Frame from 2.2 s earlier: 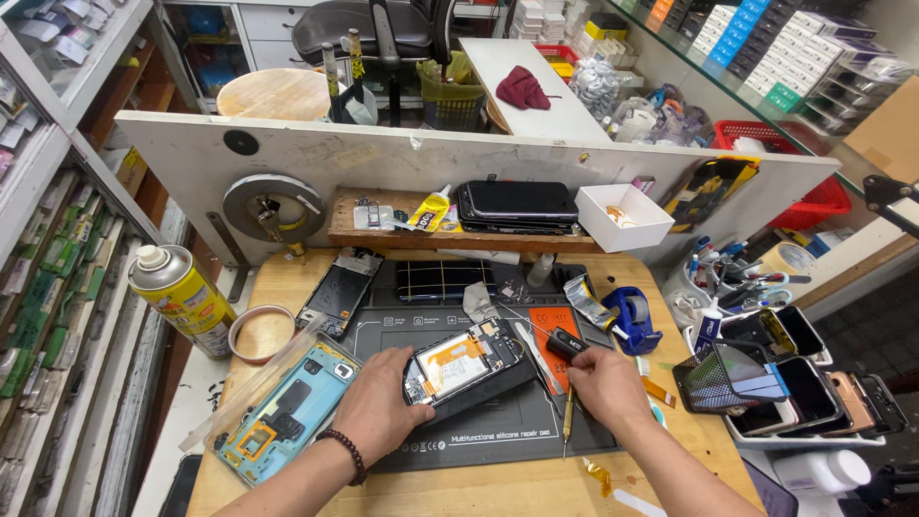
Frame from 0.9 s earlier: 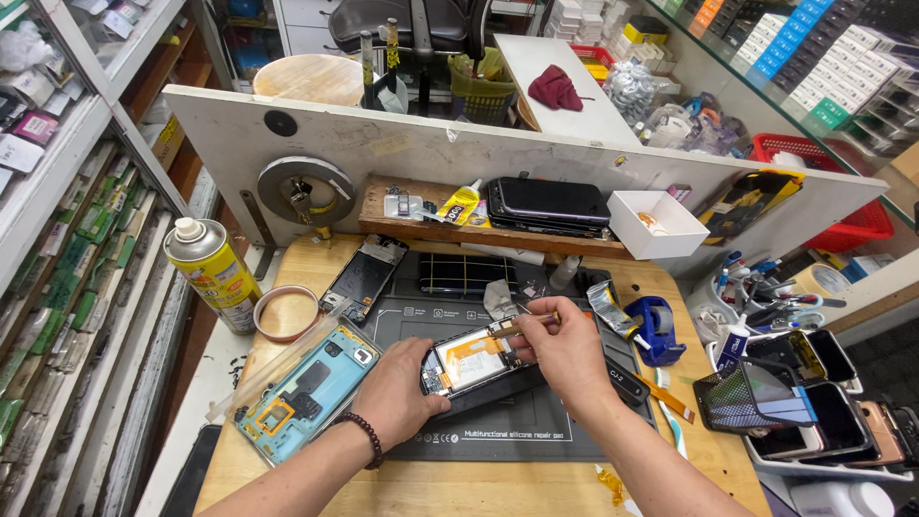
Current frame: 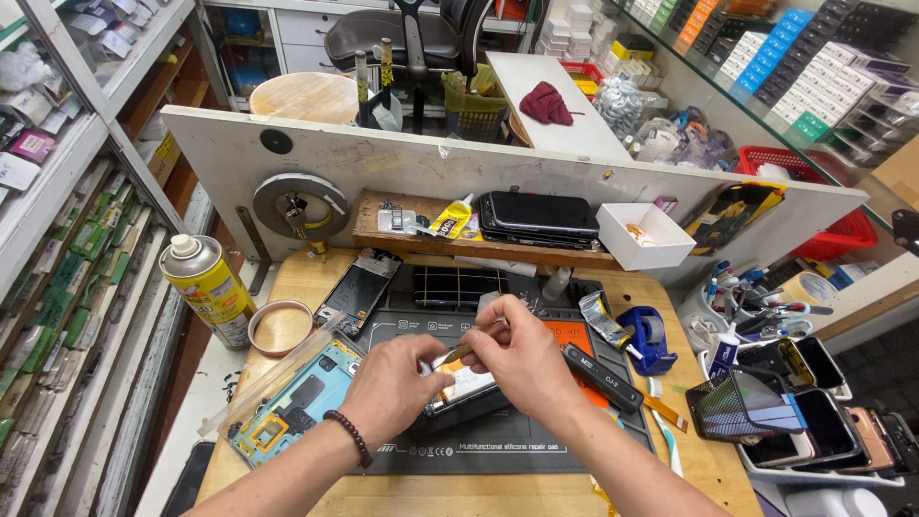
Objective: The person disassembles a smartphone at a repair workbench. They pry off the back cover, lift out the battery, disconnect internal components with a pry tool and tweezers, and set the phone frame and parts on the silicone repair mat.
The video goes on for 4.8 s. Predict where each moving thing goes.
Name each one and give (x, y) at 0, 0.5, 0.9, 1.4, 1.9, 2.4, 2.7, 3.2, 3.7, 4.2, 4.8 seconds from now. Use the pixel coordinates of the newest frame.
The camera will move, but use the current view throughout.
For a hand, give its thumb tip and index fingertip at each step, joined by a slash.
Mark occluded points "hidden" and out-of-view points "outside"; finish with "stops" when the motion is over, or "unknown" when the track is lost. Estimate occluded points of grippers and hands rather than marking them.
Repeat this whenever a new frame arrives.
small gold screwdriver: (468, 346) (456, 356) (455, 358) hidden hidden hidden hidden (452, 355) (463, 354) (471, 357) (464, 366)
left hand: (449, 380)/(438, 354) (442, 427)/(418, 358) (441, 429)/(422, 364) (439, 425)/(426, 363) (441, 425)/(425, 357) (442, 425)/(425, 357) (440, 424)/(423, 356) (443, 423)/(419, 354) (424, 384)/(415, 376) (349, 375)/(353, 372) (436, 435)/(412, 342)
right hand: (470, 334)/(477, 326) (456, 352)/(460, 339) (453, 353)/(457, 342) (427, 356)/(420, 349) (430, 344)/(420, 335) (428, 354)/(418, 339) (440, 354)/(424, 338) (459, 349)/(449, 334) (463, 348)/(464, 332) (474, 347)/(475, 336) (462, 356)/(459, 345)

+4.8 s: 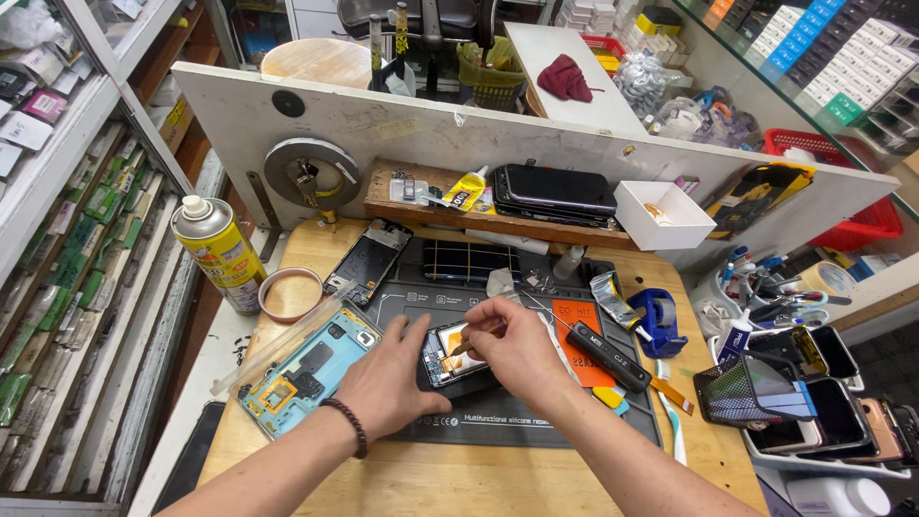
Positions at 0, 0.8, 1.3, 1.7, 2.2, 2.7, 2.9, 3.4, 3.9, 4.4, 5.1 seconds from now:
opened smartphone with orange flex cable: (472, 349) (483, 319) (475, 324) (474, 324) (466, 325) (470, 324) (471, 324) (473, 322) (475, 323) (477, 318) (483, 320)
small gold screwdriver: (471, 342) (489, 314) (466, 312) (466, 312) hidden hidden hidden hidden hidden (475, 321) (489, 376)
black foam support block: (472, 378) (487, 342) (479, 344) stops
left hand: (441, 408)/(420, 315) (450, 360)/(435, 287) (448, 354)/(435, 297) (449, 355)/(436, 299) (448, 355)/(437, 302) (447, 354)/(441, 303) (449, 354)/(441, 302) (447, 353)/(438, 299) (448, 351)/(434, 296) (431, 337)/(425, 337) (328, 357)/(327, 354)
right hand: (470, 332)/(466, 321) (492, 307)/(490, 296) (468, 307)/(464, 294) (468, 306)/(466, 292) (444, 292)/(438, 281) (444, 296)/(449, 286) (444, 300)/(448, 288) (451, 296)/(440, 289) (459, 299)/(447, 288) (476, 311)/(476, 298) (495, 369)/(497, 372)

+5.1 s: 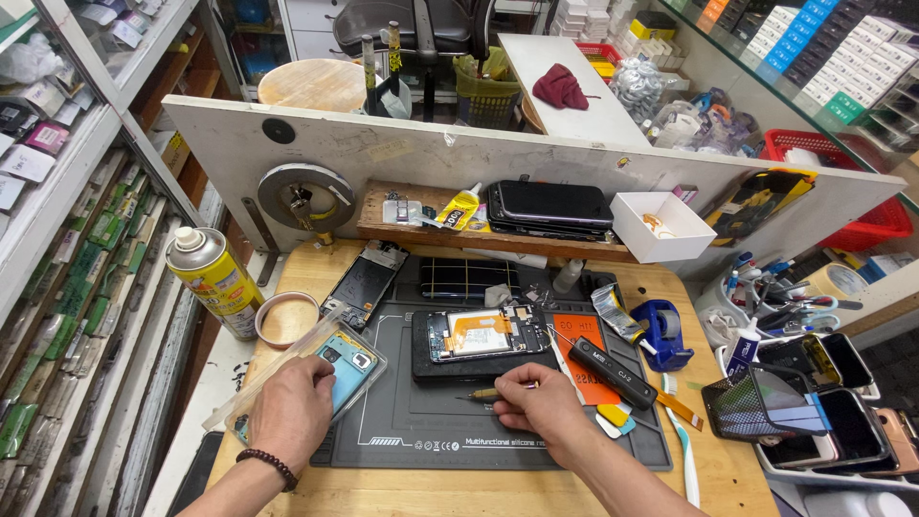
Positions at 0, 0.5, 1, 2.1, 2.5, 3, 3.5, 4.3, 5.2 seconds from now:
left hand: (330, 379)/(328, 375) (347, 380)/(346, 376) (398, 368)/(395, 365) (436, 360)/(433, 355) (441, 360)/(436, 356) (443, 363)/(436, 361) (444, 363)/(433, 357) (436, 344)/(434, 337) (434, 338)/(431, 336)
right hand: (499, 385)/(501, 387) (494, 406)/(498, 410) (492, 406)/(498, 410) stops

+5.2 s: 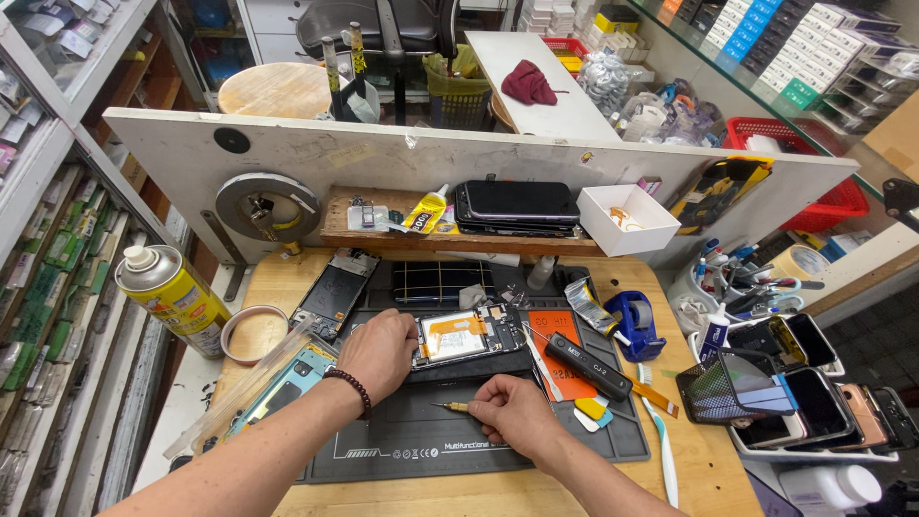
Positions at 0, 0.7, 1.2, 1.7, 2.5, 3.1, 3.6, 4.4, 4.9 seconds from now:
metal tweezers: (538, 360) (538, 360) (538, 360) (537, 355) (522, 385) (441, 351) stops
right hand: (469, 407)/(477, 410) (472, 421)/(479, 415) (479, 422)/(482, 409) (545, 386)/(550, 370) (531, 396)/(537, 388) (445, 353)/(447, 347) (442, 355)/(447, 351) stops

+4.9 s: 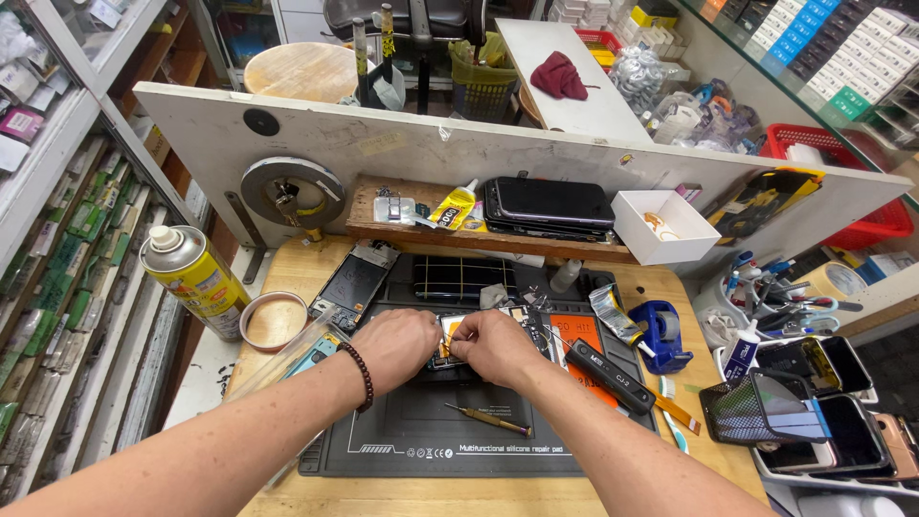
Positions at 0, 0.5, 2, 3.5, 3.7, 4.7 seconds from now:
metal tweezers: (451, 343) (447, 343) (475, 355) hidden hidden (546, 406)
left hand: (423, 345)/(422, 343) (422, 331)/(426, 329) (321, 377)/(315, 373) (436, 375)/(423, 335) (439, 371)/(421, 325) (442, 373)/(432, 334)
right hand: (450, 348)/(457, 348) (451, 349)/(457, 348) (486, 360)/(491, 357) (510, 378)/(512, 367) (453, 350)/(440, 314) (470, 335)/(460, 296)

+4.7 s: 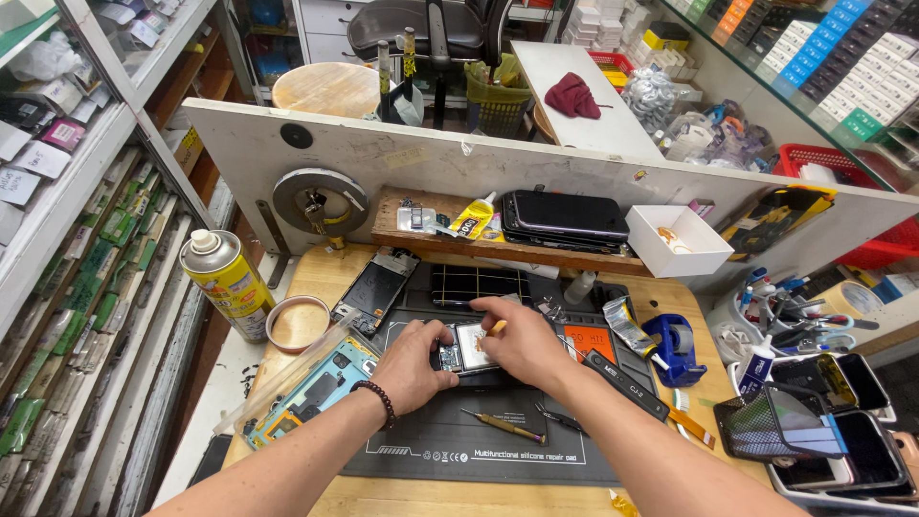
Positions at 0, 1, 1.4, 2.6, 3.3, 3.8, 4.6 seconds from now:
metal tweezers: (559, 418) (553, 413) (476, 375) (471, 372) (466, 353) (462, 344) (477, 343)
right hand: (484, 345)/(474, 307) (556, 424)/(558, 413) (484, 379)/(480, 368) (477, 374)/(467, 372) (471, 363)/(461, 347) (468, 353)/(458, 342) (483, 352)/(483, 349)

